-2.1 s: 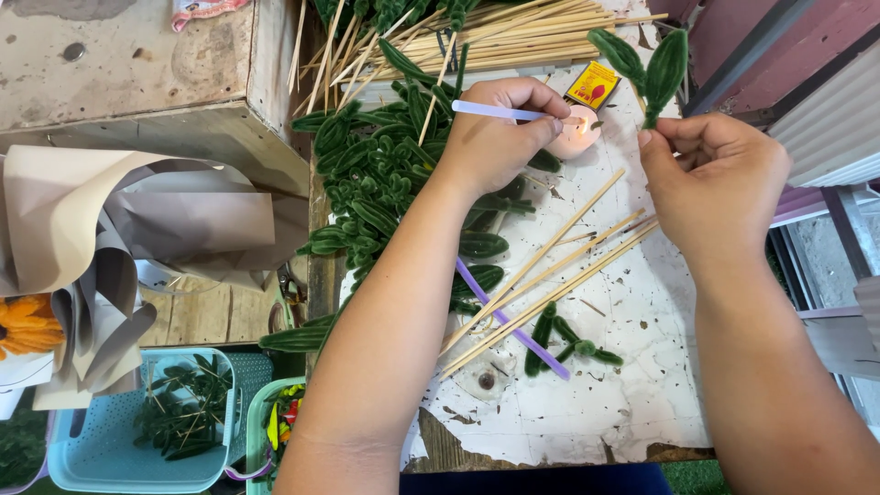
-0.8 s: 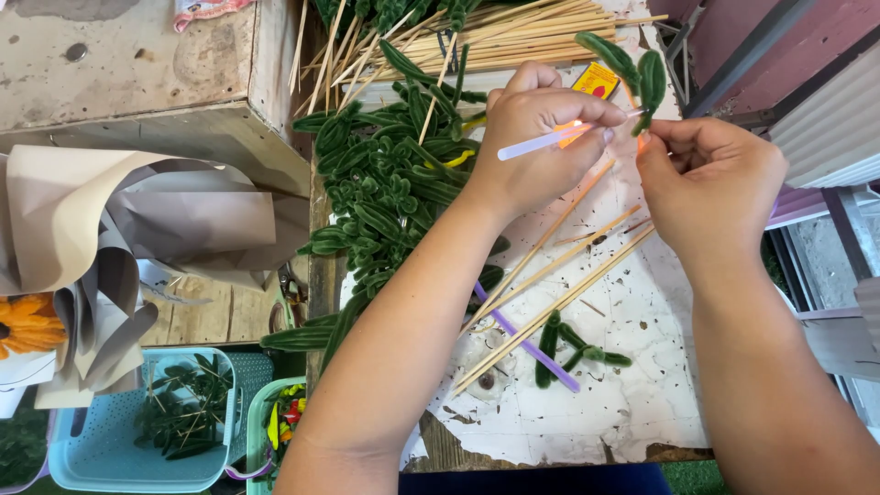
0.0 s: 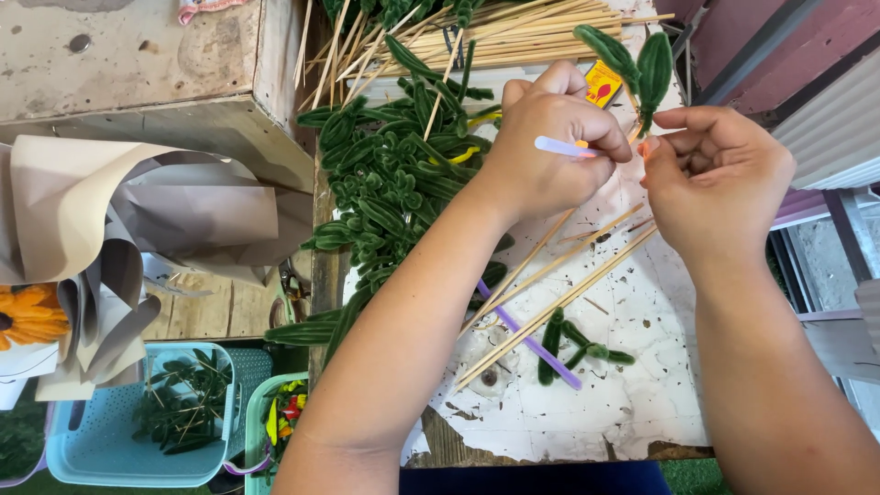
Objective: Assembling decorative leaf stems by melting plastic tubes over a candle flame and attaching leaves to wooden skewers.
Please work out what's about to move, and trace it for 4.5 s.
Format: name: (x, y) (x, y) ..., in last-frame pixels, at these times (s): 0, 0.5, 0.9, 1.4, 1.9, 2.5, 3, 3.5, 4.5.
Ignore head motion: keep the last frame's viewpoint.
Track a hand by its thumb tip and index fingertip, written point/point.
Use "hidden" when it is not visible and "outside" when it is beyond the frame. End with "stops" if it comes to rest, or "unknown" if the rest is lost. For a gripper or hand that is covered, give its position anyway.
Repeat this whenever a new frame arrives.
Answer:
pale lavender glue stick: (575, 150) (598, 192) (498, 108) (522, 148) (519, 154) (439, 56) (517, 115) (506, 80) (557, 108)
wooden skewer with green leaves: (643, 115) (640, 118) (735, 92) (691, 101) (689, 100) (689, 99) (682, 101) (667, 103) (663, 106)
green pipe-cleaner leaf: (543, 155) (543, 155) (543, 155) (543, 155) (543, 155) (543, 155) (529, 89) (527, 68) (618, 73)
left hand: (605, 161)/(627, 168) (614, 187)/(599, 195) (563, 58)/(580, 50) (493, 143)/(521, 137) (494, 144)/(520, 143) (485, 34)/(456, 26) (510, 117)/(513, 105) (518, 87)/(505, 71) (617, 83)/(555, 74)
right hand: (656, 141)/(657, 122) (656, 141)/(649, 129) (738, 120)/(746, 112) (698, 126)/(697, 121) (697, 126)/(695, 119) (697, 125)/(695, 118) (693, 128)/(689, 119) (685, 138)/(675, 125) (677, 133)/(678, 115)

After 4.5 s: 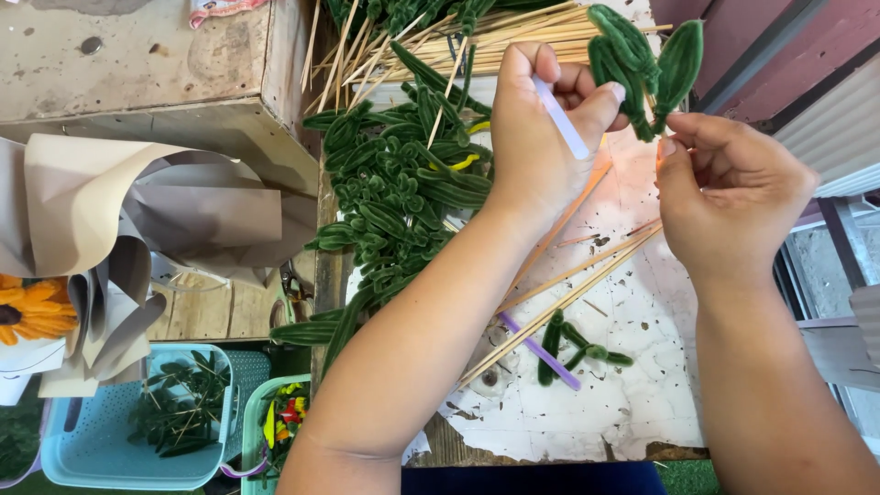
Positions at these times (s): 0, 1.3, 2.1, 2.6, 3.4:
pale lavender glue stick: (555, 113) (557, 120) (525, 95) (543, 131) (500, 88)
wooden skewer with green leaves: (659, 113) (660, 119) (576, 171) (554, 183) (578, 165)
green pipe-cleaner leaf: (615, 80) (622, 92) (537, 173) (519, 195) (537, 172)
left hand: (614, 90)/(554, 80) (623, 103)/(561, 94) (558, 79)/(527, 58) (551, 137)/(534, 107) (531, 149)/(520, 95)
right hand: (672, 139)/(673, 121) (649, 130)/(673, 148) (592, 184)/(603, 197) (564, 199)/(577, 200) (585, 173)/(592, 174)

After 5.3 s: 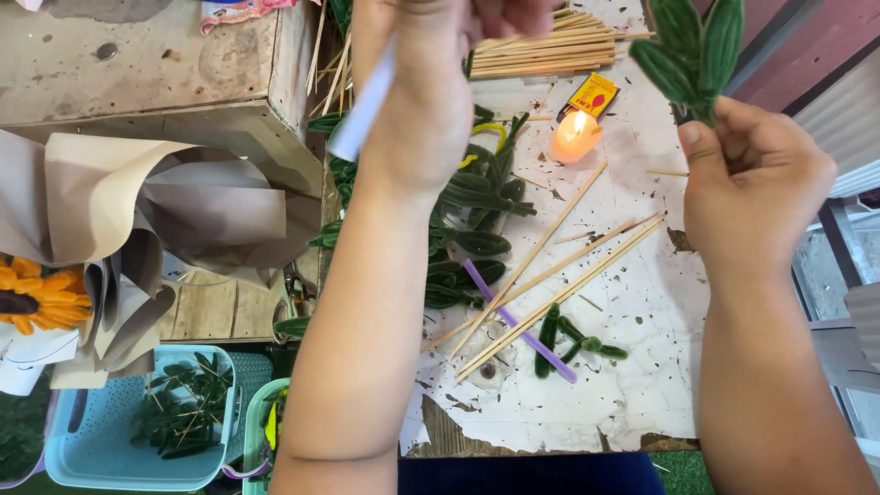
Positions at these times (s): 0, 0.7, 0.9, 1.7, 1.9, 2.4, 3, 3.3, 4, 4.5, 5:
pale lavender glue stick: (367, 103) (518, 120) (520, 119) (517, 118) (517, 116) (519, 118) (519, 118) (523, 120) (544, 122) (586, 157) (556, 116)
wooden skewer with green leaves: (698, 102) (682, 92) (672, 92) (634, 99) (637, 98) (636, 96) (635, 96) (635, 93) (637, 74) (623, 78) (642, 65)
green pipe-cleaner leaf: (663, 71) (644, 48) (635, 55) (595, 71) (597, 70) (596, 66) (595, 66) (595, 62) (600, 34) (583, 40) hidden
left hand: outside/(540, 18) (548, 134)/(561, 123) (545, 135)/(559, 125) (548, 136)/(557, 126) (547, 133)/(556, 125) (550, 135)/(558, 128) (549, 137)/(558, 129) (550, 136)/(557, 126) (623, 120)/(594, 116) (617, 138)/(612, 142) (632, 122)/(604, 125)
right hand: (692, 124)/(711, 103) (684, 125)/(688, 117) (678, 126)/(679, 115) (653, 130)/(653, 130) (655, 132)/(654, 130) (656, 131)/(653, 131) (655, 132)/(654, 131) (658, 133)/(656, 131) (657, 135)/(658, 131) (644, 140)/(646, 133) (656, 133)/(658, 124)

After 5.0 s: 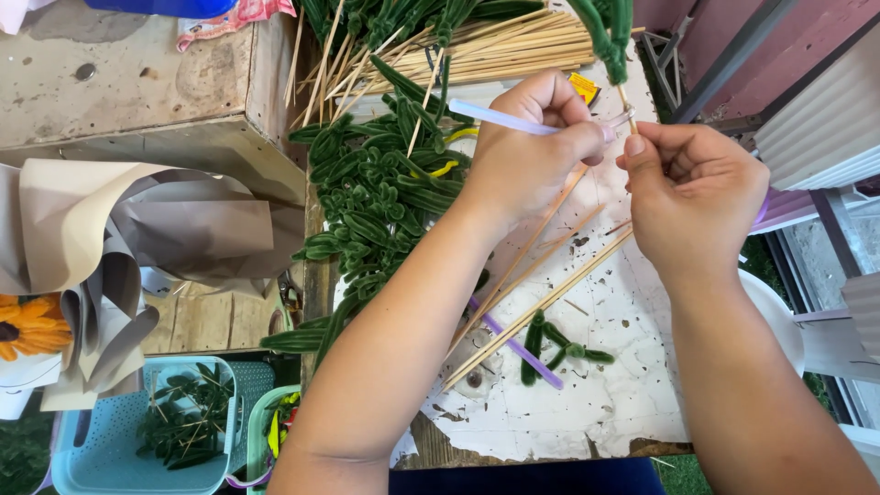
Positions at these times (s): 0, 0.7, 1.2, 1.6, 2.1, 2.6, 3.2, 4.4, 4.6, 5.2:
pale lavender glue stick: (529, 125) (487, 96) (501, 150) (476, 165) (345, 172) (366, 156) (347, 107) (499, 144) (495, 142) (516, 147)
wooden skewer with green leaves: (616, 69) (635, 61) (635, 61) (623, 63) (623, 63) (620, 63) (604, 71) (541, 161) (545, 165) (551, 155)
green pipe-cleaner leaf: hidden hidden hidden hidden hidden hidden (374, 84) (529, 151) (530, 150) (540, 148)
left hand: (606, 129)/(577, 133) (560, 93)/(542, 87) (490, 155)/(495, 133) (470, 163)/(482, 157) (359, 119)/(369, 147) (352, 101)/(367, 130) (349, 95)/(347, 75) (497, 141)/(520, 122) (517, 136)/(515, 113) (519, 118)/(522, 111)
right hand: (634, 137)/(635, 128) (644, 132)/(651, 129) (646, 131)/(650, 125) (635, 132)/(640, 126) (634, 133)/(638, 130) (636, 133)/(639, 128) (624, 138)/(624, 132) (570, 181)/(561, 166) (571, 182)/(563, 168) (563, 170)/(570, 167)

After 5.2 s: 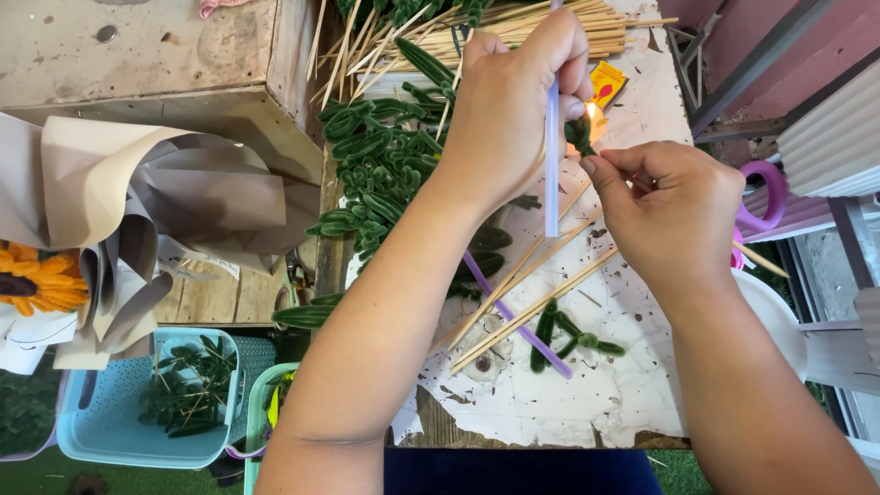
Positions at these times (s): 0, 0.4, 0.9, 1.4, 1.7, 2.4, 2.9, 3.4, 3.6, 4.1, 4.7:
pale lavender glue stick: (553, 131) (525, 122) (455, 74) (505, 107) (514, 114) (520, 119) stops
wooden skewer with green leaves: (582, 143) (561, 157) (627, 100) (693, 79) (691, 80) (638, 90) stops
green pipe-cleaner leaf: (577, 133) (552, 144) (640, 71) (712, 48) (703, 52) (660, 56) (671, 50) (665, 53) stops
left hand: (557, 101)/(564, 93) (532, 120)/(528, 91) outside (537, 63)/(578, 82) (573, 94)/(561, 95) (572, 102)/(555, 97) stops
right hand: (592, 160)/(600, 157) (576, 172)/(590, 187) (644, 129)/(657, 118) (705, 112)/(712, 106) (701, 113)/(703, 110) (655, 130)/(656, 115) stops

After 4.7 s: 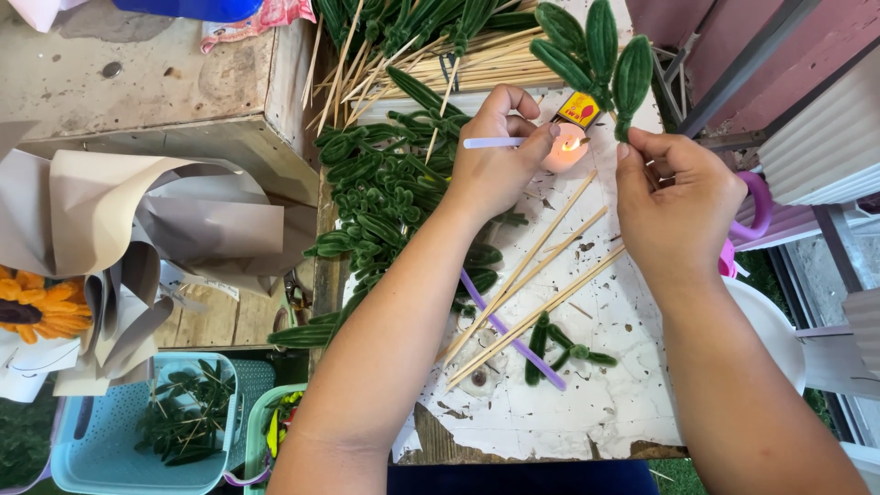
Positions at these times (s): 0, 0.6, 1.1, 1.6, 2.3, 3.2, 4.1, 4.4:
pale lavender glue stick: (509, 142) (509, 141) (540, 160) (541, 162) (585, 217) (337, 151) (455, 88) (501, 108)
wooden skewer with green leaves: (613, 110) (611, 108) (614, 107) (607, 110) (606, 111) (636, 101) (614, 106) (614, 107)
green pipe-cleaner leaf: (633, 78) (629, 80) (629, 78) (612, 80) (610, 84) (651, 65) (630, 70) (626, 71)
green pipe-cleaner leaf: hidden hidden hidden hidden hidden hidden (498, 71) (528, 86)
left hand: (553, 130)/(534, 122) (552, 129)/(534, 122) (592, 141)/(572, 150) (580, 163)/(566, 166) (600, 187)/(588, 184) (306, 154)/(335, 144) (506, 94)/(469, 73) (541, 103)/(487, 89)
right hand: (631, 148)/(631, 136) (627, 147)/(630, 138) (628, 147)/(629, 137) (620, 147)/(625, 142) (628, 153)/(622, 146) (645, 141)/(649, 140) (628, 147)/(630, 145) (630, 145)/(638, 133)

